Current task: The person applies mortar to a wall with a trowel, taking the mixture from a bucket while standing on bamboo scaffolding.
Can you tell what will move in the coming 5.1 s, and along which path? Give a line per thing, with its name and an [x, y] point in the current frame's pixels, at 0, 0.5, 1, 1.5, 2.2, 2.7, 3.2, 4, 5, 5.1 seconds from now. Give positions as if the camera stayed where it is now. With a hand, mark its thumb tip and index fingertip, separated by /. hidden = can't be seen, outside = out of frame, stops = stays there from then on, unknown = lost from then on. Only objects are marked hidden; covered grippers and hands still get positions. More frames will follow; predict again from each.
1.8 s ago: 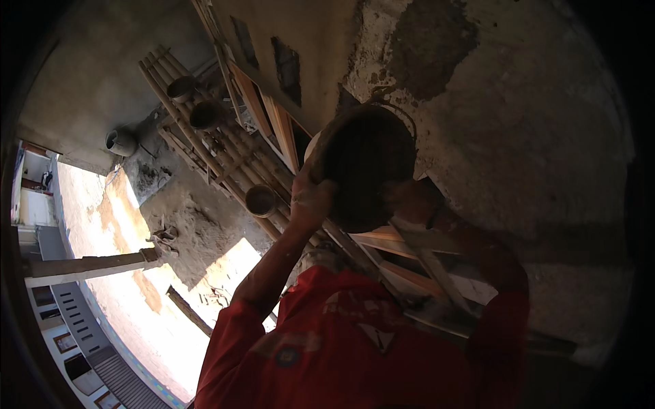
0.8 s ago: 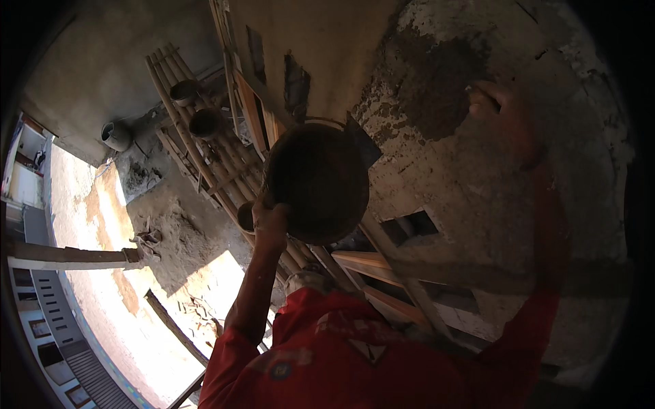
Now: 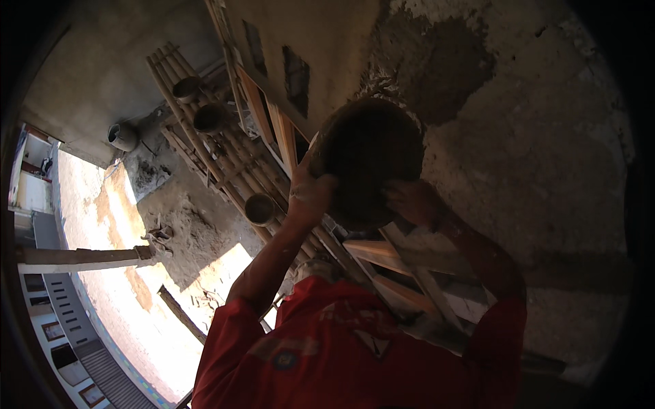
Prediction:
mortar-coated bucket with wire handle: [366, 164] [320, 144] [302, 168] [346, 176] [344, 177] [367, 196] [382, 205] [338, 170] [357, 189] [353, 191]
metal trowel with wooden handle: [379, 188] [361, 137] [467, 56] [379, 183] [396, 180] [454, 183] [400, 220] [502, 102] hidden hidden
left hand: [334, 180]/[330, 145] [282, 175]/[278, 157] [274, 196]/[268, 173] [323, 196]/[314, 165] [316, 202]/[311, 182] [339, 220]/[333, 189] [359, 226]/[349, 191] [317, 201]/[307, 172] [340, 209]/[327, 180] [339, 209]/[325, 178]
right hand: [391, 203]/[387, 186] [441, 156]/[436, 127] [492, 90]/[492, 62] [396, 197]/[391, 191] [453, 204]/[450, 183] [494, 207]/[498, 182] [413, 227]/[408, 221] [544, 143]/[544, 123] [403, 201]/[397, 193] [401, 203]/[394, 195]

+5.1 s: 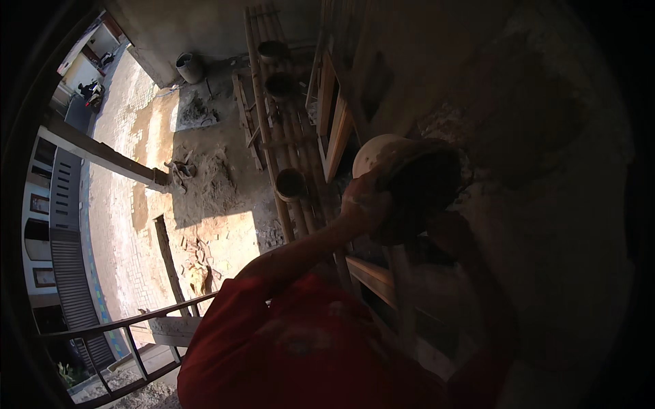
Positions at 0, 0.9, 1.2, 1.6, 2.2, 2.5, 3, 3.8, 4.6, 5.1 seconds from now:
mortar-coated bucket with wire handle: [408, 187] [402, 155] [404, 159] [442, 158] [449, 139] [433, 111] [430, 120] [476, 152] [441, 136] [454, 182]
metal trowel with wooden handle: hidden [499, 144] hidden [475, 187] [449, 176] [487, 110] hidden [465, 186] hidden [483, 215]
left hand: [389, 196]/[389, 165] [362, 166]/[364, 136] [362, 170]/[364, 142] [411, 162]/[412, 132] [410, 136]/[411, 110] [390, 114]/[392, 90] [387, 124]/[390, 98] [441, 145]/[437, 116] [397, 137]/[403, 109] [423, 184]/[429, 149]
right hand: [435, 228]/[432, 218] [563, 193]/[563, 168] unknown

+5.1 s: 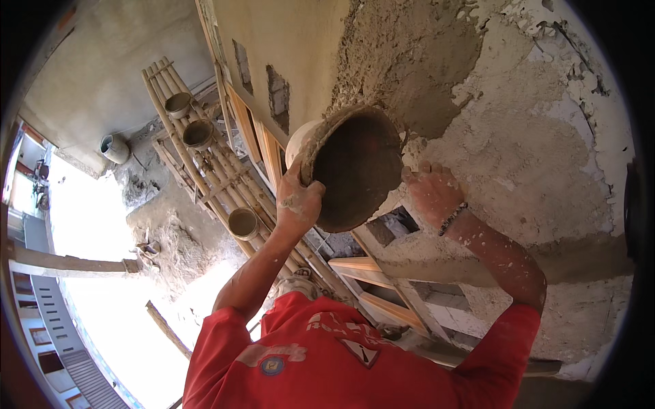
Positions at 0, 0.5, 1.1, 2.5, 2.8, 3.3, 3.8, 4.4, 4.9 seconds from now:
mortar-coated bucket with wire handle: [346, 167] [355, 179] [333, 190] [345, 191] [325, 200] [333, 211] [342, 204] [298, 203] [291, 211]
metal trowel with wooden handle: [397, 176] [370, 206] [487, 120] [363, 205] [371, 218] [417, 194] [372, 205] [325, 220] [415, 166]
left hand: [317, 186]/[309, 152] [322, 200]/[315, 166] [299, 211]/[292, 181] [316, 214]/[307, 191] [297, 224]/[288, 202] [306, 233]/[295, 207] [322, 237]/[313, 199] [277, 227]/[267, 208] [271, 234]/[260, 211]
right hand: [418, 183]/[416, 171] [378, 222]/[377, 206] [521, 153]/[525, 137] [397, 230]/[394, 209] [424, 235]/[418, 217] [457, 214]/[457, 196] [384, 217]/[382, 209] [370, 238]/[367, 221] [433, 200]/[437, 186]

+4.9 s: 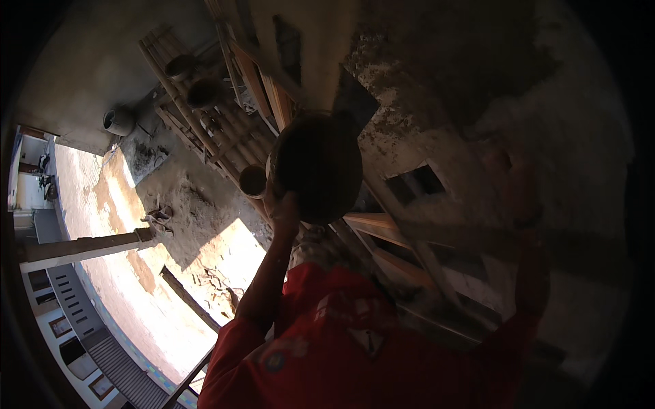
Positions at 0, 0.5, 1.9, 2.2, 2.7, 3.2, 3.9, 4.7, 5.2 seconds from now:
mortar-coated bucket with wire handle: [315, 168] [346, 154] [362, 148] [358, 138] [346, 135] [302, 129] [299, 148] [333, 126] [349, 125]
metal trowel with wooden handle: [455, 128] [372, 194] [377, 175] [395, 139] [370, 163] [327, 138] [446, 108] [331, 134] [370, 123]
left hand: [293, 194]/[281, 168] [324, 183]/[309, 159] [328, 168]/[319, 139] [330, 170]/[319, 132] [317, 166]/[305, 126] [275, 161]/[265, 143] [278, 174]/[268, 152] [305, 164]/[293, 140] [309, 153]/[301, 127]
right hand: [473, 168]/[477, 153] [380, 198]/[375, 198] [394, 192]/[387, 168] [404, 149]/[401, 135] [371, 172]/[367, 162] [370, 163]/[366, 140] [461, 133]/[463, 120] [326, 161]/[326, 145] [381, 148]/[373, 127]

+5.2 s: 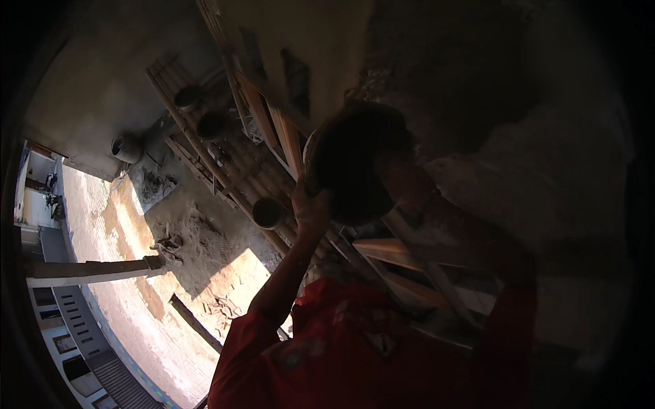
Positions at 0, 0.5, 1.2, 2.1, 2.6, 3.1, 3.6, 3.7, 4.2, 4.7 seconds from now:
mortar-coated bucket with wire handle: [358, 163] [362, 172] [360, 177] [356, 170] [370, 163] [364, 155] [359, 158] [340, 154] [287, 188] [308, 183]
metal trowel with wooden handle: [377, 158] hidden hidden [407, 172] [391, 164] [408, 159] [375, 182] [351, 164] [395, 146] [373, 174]
left hand: [323, 192]/[314, 167] [327, 199]/[315, 175] [339, 203]/[328, 175] [342, 203]/[326, 177] [350, 202]/[336, 167] [347, 196]/[331, 164] [330, 195]/[314, 167] [316, 192]/[300, 170] [272, 218]/[259, 205] [292, 216]/[278, 198]
right hand: [388, 181]/[379, 163] [391, 212]/[383, 197] [394, 203]/[392, 192] [420, 218]/[420, 206] [398, 192]/[394, 179] [422, 176]/[418, 161] [384, 200]/[383, 180] [388, 192]/[387, 169] [403, 161]/[402, 144] [403, 196]/[399, 186]

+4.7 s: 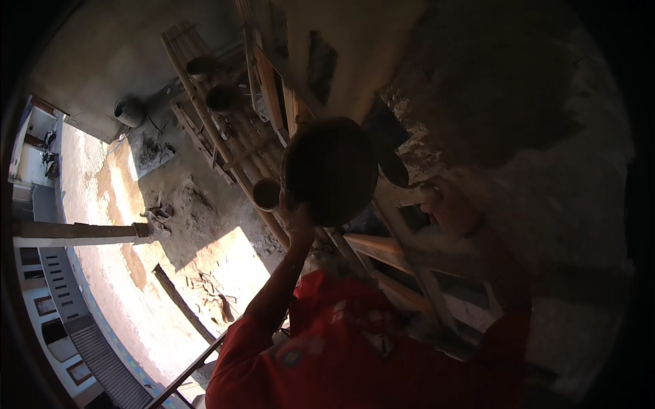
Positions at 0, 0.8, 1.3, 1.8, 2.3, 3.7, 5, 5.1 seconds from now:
mortar-coated bucket with wire handle: [329, 171] [361, 143] [373, 156] [379, 152] [385, 144] [383, 145] [317, 151] [300, 162]
metal trowel with wooden handle: [399, 174] [355, 152] [388, 159] [404, 160] hidden [434, 171] [354, 156] [344, 163]
left hand: [307, 202]/[295, 182] [323, 182]/[314, 157] [329, 178]/[324, 148] [343, 177]/[333, 143] [360, 178]/[346, 145] [355, 183]/[340, 155] [295, 183]/[280, 166] [280, 194]/[263, 179]
right hand: [426, 201]/[422, 190] [352, 189]/[352, 169] [407, 174]/[390, 155] [413, 188]/[404, 163] [412, 186]/[409, 174] [446, 185]/[444, 172] [398, 190]/[395, 165] [402, 192]/[397, 164]

